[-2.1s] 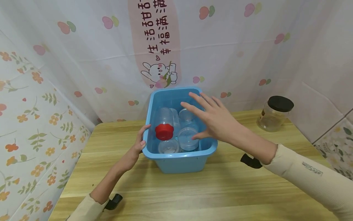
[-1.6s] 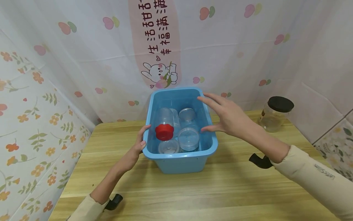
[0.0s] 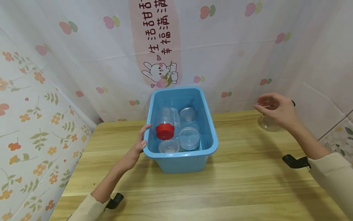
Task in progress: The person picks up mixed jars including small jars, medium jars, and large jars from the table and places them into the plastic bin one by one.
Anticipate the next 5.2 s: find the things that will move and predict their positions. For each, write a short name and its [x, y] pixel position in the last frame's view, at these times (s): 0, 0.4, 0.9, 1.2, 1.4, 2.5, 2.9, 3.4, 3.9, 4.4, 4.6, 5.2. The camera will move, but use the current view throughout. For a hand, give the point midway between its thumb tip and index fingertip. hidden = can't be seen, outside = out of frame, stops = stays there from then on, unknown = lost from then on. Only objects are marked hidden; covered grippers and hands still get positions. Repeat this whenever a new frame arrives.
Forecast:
right hand: [261, 104] [268, 99] [274, 94] [278, 93] [281, 92] [287, 96] [287, 99] [287, 101] [285, 102] [283, 103] [283, 104] [286, 103]

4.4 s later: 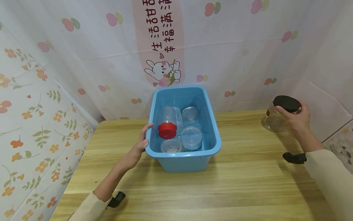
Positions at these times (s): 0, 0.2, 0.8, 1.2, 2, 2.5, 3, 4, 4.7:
large clear jar with black lid: [280, 114] [280, 114] [284, 113] [283, 112] [277, 108] [274, 106] [265, 107] [253, 106] [247, 99]
right hand: [288, 103] [287, 104] [291, 104] [290, 102] [285, 99] [281, 97] [271, 98] [260, 95] [254, 88]

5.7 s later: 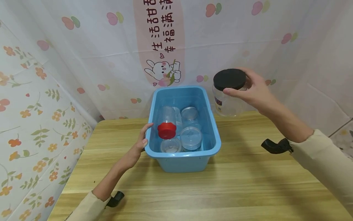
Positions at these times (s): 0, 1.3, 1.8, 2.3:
large clear jar with black lid: [229, 93] [193, 102] [192, 107] [183, 128]
right hand: [230, 81] [174, 106] [171, 110] [169, 117]

